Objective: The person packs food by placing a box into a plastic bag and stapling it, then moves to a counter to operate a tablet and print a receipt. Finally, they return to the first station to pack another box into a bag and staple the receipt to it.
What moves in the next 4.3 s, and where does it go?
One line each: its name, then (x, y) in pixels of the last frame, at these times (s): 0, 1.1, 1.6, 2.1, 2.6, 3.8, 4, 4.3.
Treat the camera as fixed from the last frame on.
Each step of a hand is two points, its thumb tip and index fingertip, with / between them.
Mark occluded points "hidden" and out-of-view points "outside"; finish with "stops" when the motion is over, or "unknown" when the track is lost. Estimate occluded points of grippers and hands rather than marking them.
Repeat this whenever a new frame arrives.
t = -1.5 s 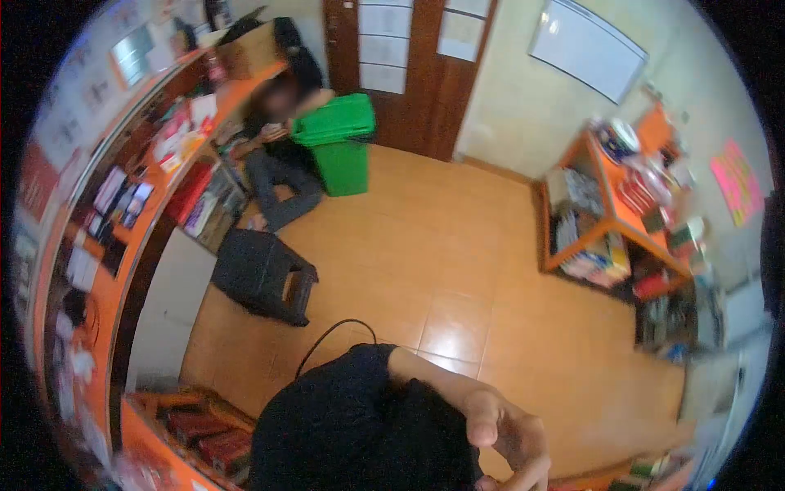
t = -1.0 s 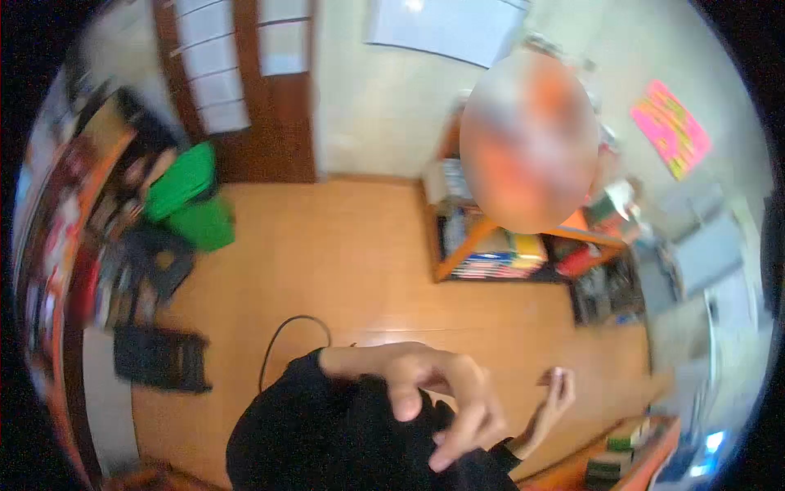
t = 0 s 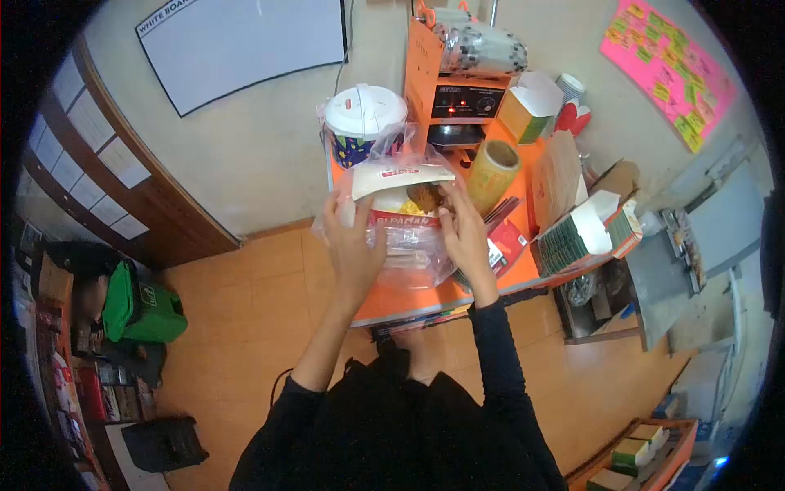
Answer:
clear plastic bag: (392, 227) (392, 227) (392, 227) (392, 227) (392, 227) (413, 240) (414, 248) (408, 246)
cream and red meal box: (402, 196) (425, 182) (420, 188) (409, 180) (406, 185) (407, 198) stops
left hand: (375, 226)/(373, 191) (391, 215)/(409, 169) (372, 213)/(378, 150) (364, 215)/(380, 144) (370, 211)/(370, 148) (366, 216)/(360, 205) (361, 225)/(352, 213) (360, 227)/(346, 201)
right hand: (447, 207)/(448, 183) (464, 223)/(456, 168) (493, 190)/(485, 177) (432, 193)/(423, 179) (432, 173)/(432, 168) (482, 157)/(475, 155) (474, 170)/(466, 172) (470, 190)/(464, 175)

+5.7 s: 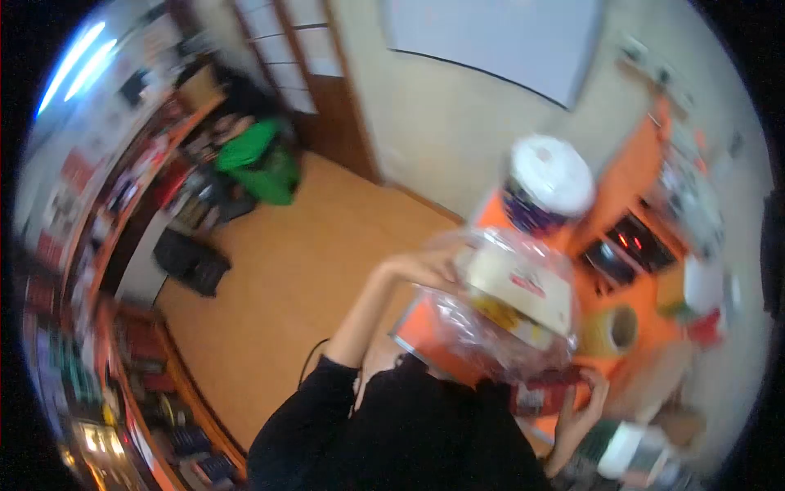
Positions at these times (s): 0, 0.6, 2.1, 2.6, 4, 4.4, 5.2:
clear plastic bag: (491, 325) (506, 336) (491, 326) (491, 326) (560, 260) (555, 253) (555, 253)
cream and red meal box: (515, 295) (515, 295) (519, 294) (541, 328) (467, 388) (449, 352) (454, 348)
stack of flat red cartons: (546, 395) (554, 386) (580, 388) stops
left hand: (459, 297)/(476, 254) (466, 300)/(490, 258) (475, 272)/(488, 252) (494, 302)/(514, 262) (511, 234)/(522, 214) (432, 279)/(437, 286) (441, 279)/(450, 286)
right hand: (578, 381)/(585, 376) (510, 392)/(540, 388) (561, 311)/(577, 286) (595, 356)/(602, 321) (490, 411)/(506, 394) (466, 370)/(489, 359) (500, 348)/(496, 342)

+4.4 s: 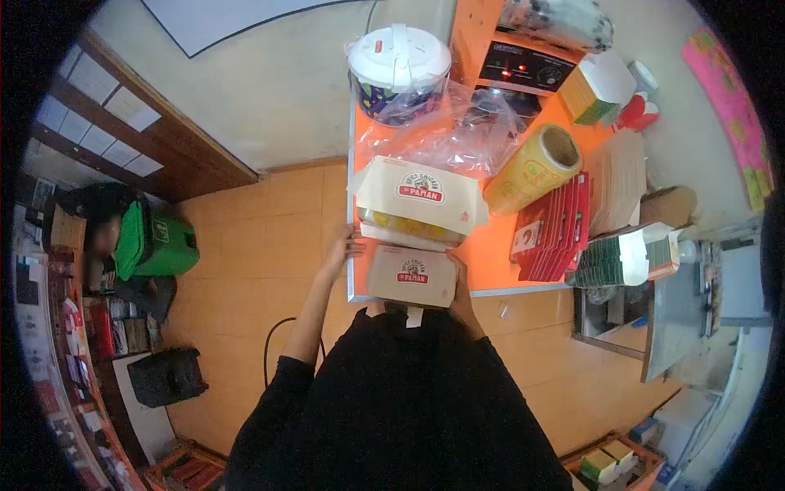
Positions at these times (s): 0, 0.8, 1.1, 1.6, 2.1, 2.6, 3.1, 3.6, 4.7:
cream and red meal box: (412, 276) (414, 268) (414, 268) (414, 268) (413, 265) (410, 252) (410, 252) (410, 252) hidden
cream and red meal box: (417, 200) (416, 202) (415, 194) (410, 172) (414, 170) (414, 168) (415, 171) (413, 173) (416, 259)
left hand: (347, 225)/(357, 227) (355, 218)/(369, 218) (360, 215)/(375, 217) (369, 222)/(367, 225) (389, 259)/(372, 240) (360, 188)/(338, 167) (367, 191)/(360, 168) (373, 148)/(359, 142) (369, 238)/(376, 230)
right hand: (438, 281)/(451, 257) (454, 240)/(447, 237) (455, 218)/(446, 219) (456, 215)/(454, 207) (446, 262)/(447, 253) (467, 179)/(478, 154) (472, 142)/(479, 135) (458, 145)/(457, 141) (451, 254)/(456, 246)

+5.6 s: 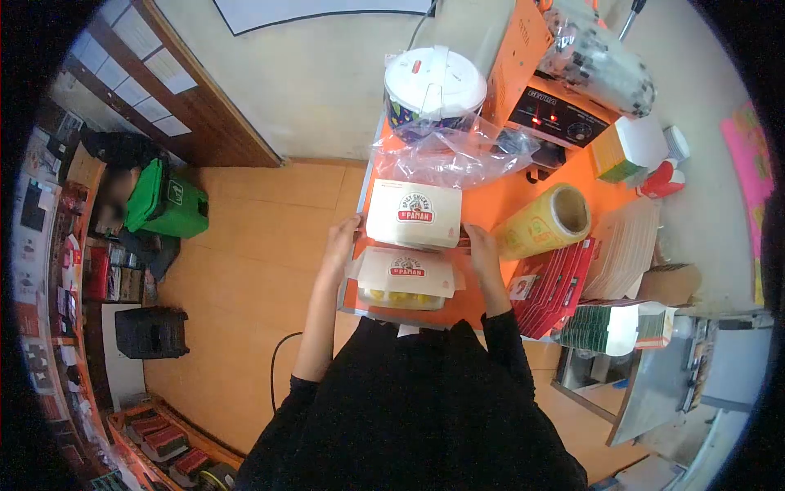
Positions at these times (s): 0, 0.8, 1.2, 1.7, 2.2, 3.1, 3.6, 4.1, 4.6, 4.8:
cream and red meal box: (415, 215) (418, 214) (416, 212) (416, 212) (403, 278) stops
left hand: (357, 217)/(366, 217) (350, 194)/(364, 189) (344, 196)/(356, 200) (382, 209)/(382, 208) (362, 278)/(359, 274) (372, 225)/(367, 228) (365, 185)/(365, 193) (379, 184)/(380, 183) (386, 216)/(377, 204) (384, 211)/(373, 207)
right hand: (466, 222)/(456, 229) (478, 194)/(473, 197) (475, 203)/(471, 204) (448, 222)/(454, 226) (444, 286)/(443, 283) (450, 234)/(454, 239) (464, 201)/(463, 202) (466, 201)/(468, 192) (445, 219)/(448, 220) (441, 220)/(445, 230)

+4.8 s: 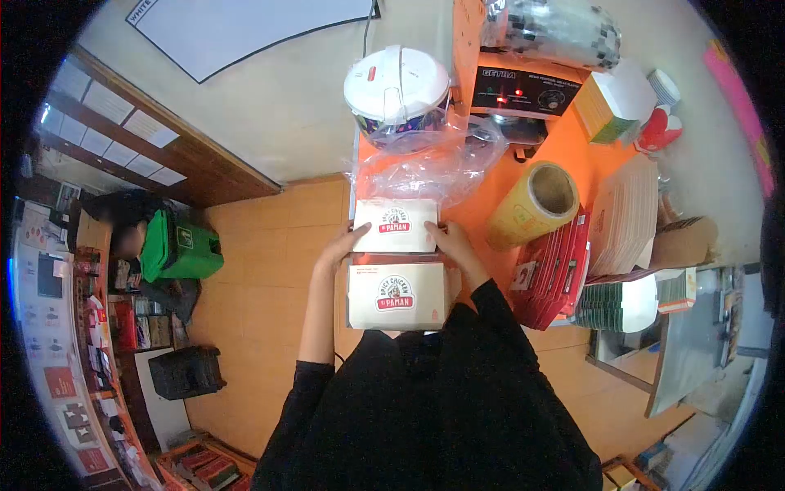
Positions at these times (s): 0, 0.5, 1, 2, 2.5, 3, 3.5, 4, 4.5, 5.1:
cream and red meal box: (395, 226) (381, 209) (391, 300) (389, 301) (389, 301) (389, 301) (389, 298) (382, 301) (385, 306) (390, 300)
cream and red meal box: hidden (398, 239) (398, 239) (398, 221) (402, 219) (402, 226) stops
left hand: (368, 226)/(361, 222) (349, 222)/(336, 217) (357, 304)/(346, 292) (346, 201)/(354, 209) (349, 203)/(354, 200) (375, 228)/(372, 227) (338, 286)/(339, 280) (289, 274)/(316, 271) (295, 283)/(319, 277) (349, 293)/(344, 288)
right hand: (425, 224)/(434, 232) (421, 205)/(433, 210) (433, 295)/(440, 289) (439, 197)/(442, 198) (442, 189)/(438, 193) (435, 233)/(436, 233) (448, 283)/(451, 265) (457, 254)/(434, 258) (454, 266)/(433, 265) (441, 289)/(441, 276)

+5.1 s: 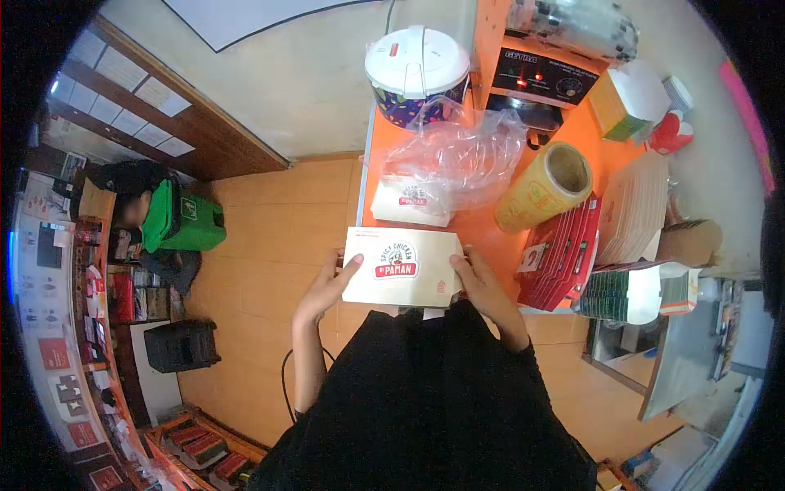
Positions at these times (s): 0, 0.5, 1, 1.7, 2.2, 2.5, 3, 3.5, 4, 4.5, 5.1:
cream and red meal box: (401, 266) (396, 265) (399, 266) (400, 198) (407, 199) stops
left hand: (361, 255)/(354, 253) (319, 247)/(346, 247) (353, 263)/(351, 256) (346, 177)/(350, 183) (368, 204)/(358, 193) (365, 256)/(359, 256) (326, 231)/(346, 243) (333, 232)/(347, 230) (332, 229)/(343, 223) (349, 255)/(352, 260) (377, 257)/(366, 255)
right hand: (453, 258)/(453, 247) (449, 278)/(452, 233) (447, 244)/(452, 221) (456, 191)/(457, 181) (452, 205)/(464, 197) (443, 262)/(450, 252) (470, 227)/(463, 248) (473, 226)/(460, 236) (476, 222)/(461, 233) (467, 243)/(465, 245) (443, 255)/(451, 250)

